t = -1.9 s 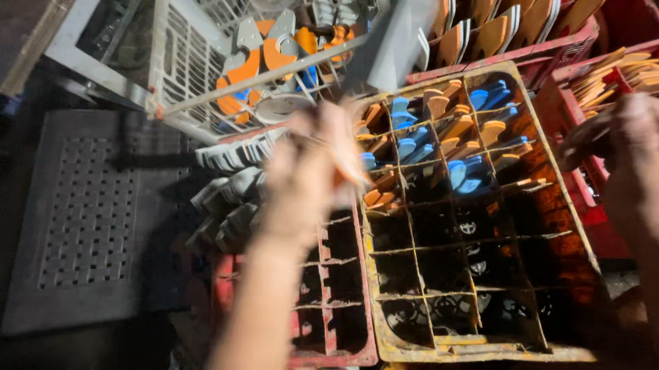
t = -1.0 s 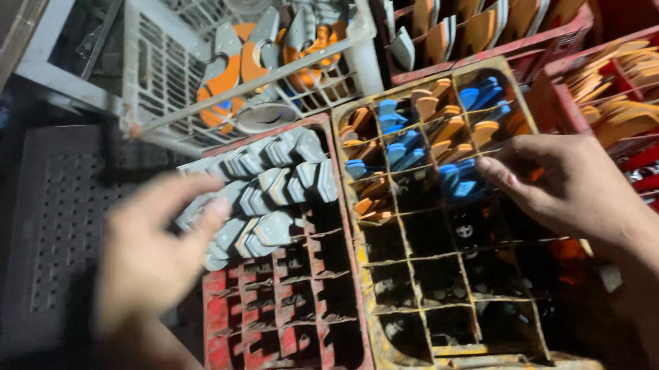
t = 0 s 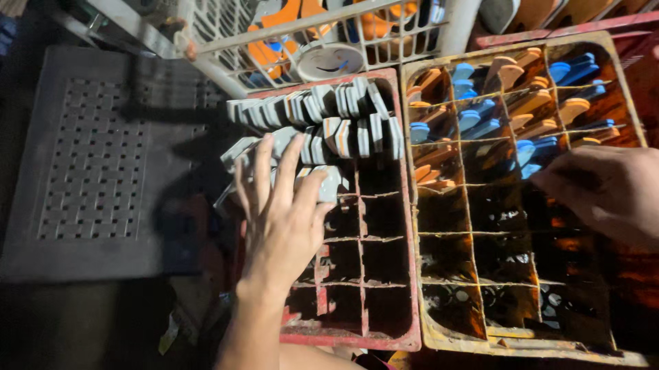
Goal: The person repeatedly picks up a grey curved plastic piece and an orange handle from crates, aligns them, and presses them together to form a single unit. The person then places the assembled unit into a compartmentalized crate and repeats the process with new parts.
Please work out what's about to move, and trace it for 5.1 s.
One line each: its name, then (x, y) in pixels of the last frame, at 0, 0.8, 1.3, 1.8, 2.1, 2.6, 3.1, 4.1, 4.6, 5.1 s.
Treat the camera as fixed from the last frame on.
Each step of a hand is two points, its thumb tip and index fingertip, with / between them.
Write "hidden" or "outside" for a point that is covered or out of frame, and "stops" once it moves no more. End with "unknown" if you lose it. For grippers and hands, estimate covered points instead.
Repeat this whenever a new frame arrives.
grey curved piece with orange middle layer: (326, 183) (338, 181) (445, 297) (408, 201) (374, 182) (380, 167) (521, 201) (588, 188) (566, 206) (552, 207)
orange curved handle: hidden hidden hidden hidden hidden (649, 220) (502, 190) (480, 180) (507, 192) (508, 201)
left hand: (333, 208)/(324, 173) (320, 206)/(329, 191) (412, 343)/(428, 312) (425, 233)/(429, 217) (395, 211)/(400, 200) (408, 196)/(423, 180) (523, 215)/(520, 219) (494, 193)/(469, 150) (514, 205)/(499, 168) (517, 211)/(515, 178)
right hand: (537, 182)/(546, 176) (550, 199)/(565, 195) (486, 309)/(469, 248) (459, 201)/(440, 175) (442, 174)/(431, 165) (613, 154)/(597, 153) (544, 185)/(523, 176) (564, 202)/(535, 175) (540, 209)/(512, 183) (521, 215)/(506, 189)

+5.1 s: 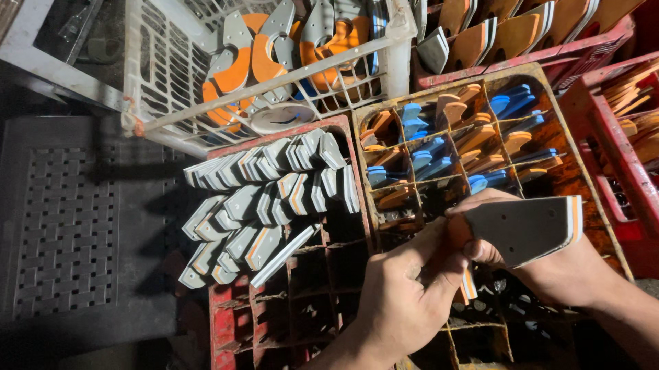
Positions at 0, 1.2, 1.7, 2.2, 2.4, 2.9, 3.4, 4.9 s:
grey curved piece with orange middle layer: (502, 234) (489, 221) (484, 224) (498, 222) (473, 214) (470, 204) (511, 211) (502, 222)
orange curved handle: (456, 238) (458, 233) (458, 235) (462, 241) (457, 240) (447, 238) (470, 241) (464, 264)
left hand: (462, 254)/(457, 218) (461, 263)/(466, 225) (464, 267)/(467, 238) (478, 277)/(463, 234) (465, 264)/(448, 240) (455, 254)/(439, 252) (471, 262)/(473, 246) (444, 237)/(481, 223)
right hand: (471, 251)/(457, 221) (473, 242)/(464, 227) (465, 249)/(459, 230) (481, 241)/(473, 216) (479, 234)/(477, 209) (477, 228)/(470, 202) (503, 226)/(475, 197) (479, 242)/(464, 220)

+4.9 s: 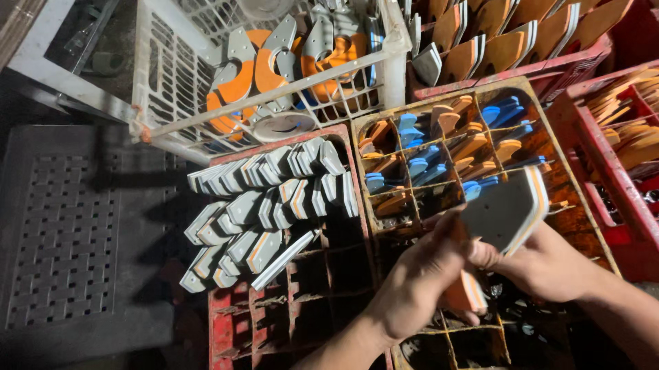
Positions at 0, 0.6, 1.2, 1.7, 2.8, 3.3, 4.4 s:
grey curved piece with orange middle layer: (492, 228) (504, 271) (419, 241) (257, 192) (431, 192) (422, 206) (432, 214)
orange curved handle: (458, 269) (484, 312) (397, 272) (316, 234) (409, 258) (420, 263) (436, 274)
orange curved handle: hidden hidden hidden hidden (454, 212) (459, 244) (454, 255)
left hand: (438, 242)/(473, 229) (456, 253)/(500, 309) (424, 236)/(448, 226) (273, 194)/(298, 165) (417, 213)/(434, 201) (424, 225)/(442, 225) (436, 236)/(452, 244)
right hand: (472, 248)/(457, 228) (546, 210)/(492, 264) (491, 197)/(475, 193) (441, 224)/(427, 206) (490, 188)/(487, 192) (469, 236)/(455, 195) (460, 237)/(444, 210)

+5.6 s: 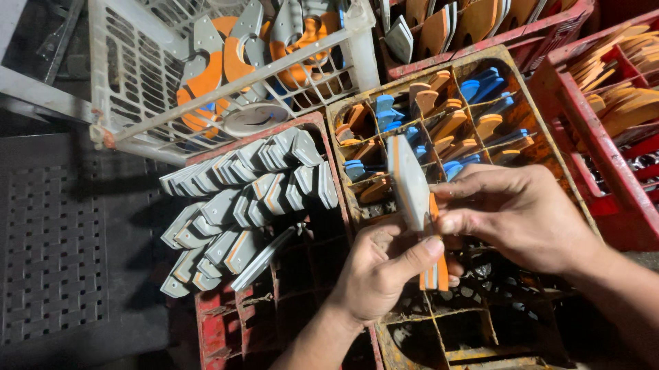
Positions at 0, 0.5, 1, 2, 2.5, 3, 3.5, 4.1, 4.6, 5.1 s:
grey curved piece with orange middle layer: (416, 206) (424, 191) (433, 181) (440, 184) (441, 180) (425, 179) (433, 243) (457, 272) (482, 258) (460, 229)
orange curved handle: (422, 272) (411, 243) hidden hidden hidden hidden (415, 278) (450, 325) (453, 303) (435, 290)
orange curved handle: (440, 245) (438, 231) (443, 239) (445, 242) (453, 241) (432, 220) (429, 285) (468, 327) (466, 315) (451, 296)
left hand: (434, 245)/(450, 229) (449, 255)/(434, 219) (444, 255)/(452, 251) (466, 290)/(426, 263) (441, 258)/(444, 240) (432, 240)/(413, 234) (389, 208)/(444, 219) (444, 239)/(475, 275) (431, 226)/(489, 275) (427, 224)/(474, 265)
right hand: (447, 221)/(432, 195) (454, 217)/(451, 201) (464, 222)/(457, 202) (457, 212)/(476, 207) (473, 212)/(477, 194) (437, 219)/(432, 191) (465, 235)/(418, 223) (507, 245)/(469, 246) (544, 239)/(473, 252) (495, 218)/(440, 226)

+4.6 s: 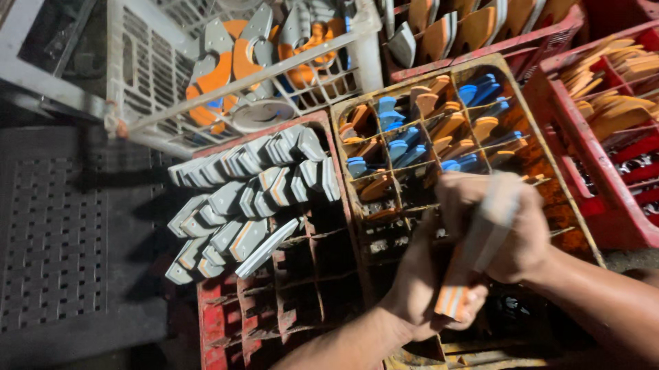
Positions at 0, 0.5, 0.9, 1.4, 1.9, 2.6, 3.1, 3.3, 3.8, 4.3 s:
grey curved piece with orange middle layer: (476, 245) (455, 218) hidden hidden hidden hidden hidden hidden hidden hidden
orange curved handle: (448, 288) (431, 276) hidden hidden hidden hidden hidden hidden hidden hidden
orange curved handle: (460, 298) (446, 281) hidden hidden hidden hidden hidden hidden hidden hidden
plain grey curved piece: (268, 248) (268, 248) (268, 248) (268, 248) (268, 248) (284, 286) (410, 202) (394, 175) (324, 151) (328, 174)
left hand: (427, 218)/(482, 265) (423, 217)/(468, 256) (446, 213)/(467, 209) (501, 247)/(503, 244) (350, 264)/(358, 253) (300, 303)/(274, 309) (384, 245)/(387, 191) (360, 215)/(366, 189) (327, 186)/(333, 168) (336, 202)/(354, 187)
right hand: (532, 216)/(468, 237) (488, 200)/(437, 215) (465, 149)/(465, 140) (434, 137)/(443, 130) (493, 138)/(492, 132) (432, 236)/(399, 195) (417, 210)/(396, 183) (396, 198)/(373, 182) (375, 193)/(372, 195) (434, 144)/(415, 135)

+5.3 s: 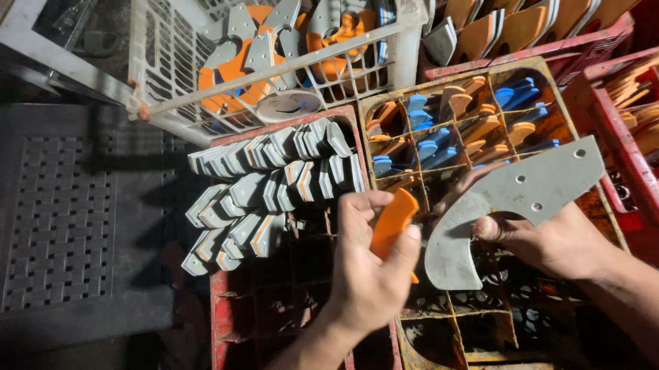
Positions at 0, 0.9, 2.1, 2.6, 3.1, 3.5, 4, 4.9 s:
plain grey curved piece: (505, 200) (495, 225) (480, 212) (491, 213) (484, 207) (452, 200) (453, 198) (495, 210)
orange curved handle: (393, 228) (433, 250) (433, 224) (436, 224) (432, 230) (418, 221) (422, 227) (437, 234)
left hand: (416, 232)/(395, 204) (452, 258)/(432, 221) (441, 248)/(426, 230) (442, 251)/(431, 231) (453, 261)/(441, 224) (423, 245)/(408, 203) (431, 253)/(408, 225) (454, 255)/(452, 210)
right hand: (471, 228)/(463, 190) (465, 249)/(449, 214) (449, 231)/(451, 193) (455, 231)/(451, 198) (455, 224)/(456, 195) (451, 226)/(445, 194) (461, 229)/(454, 192) (462, 238)/(444, 206)

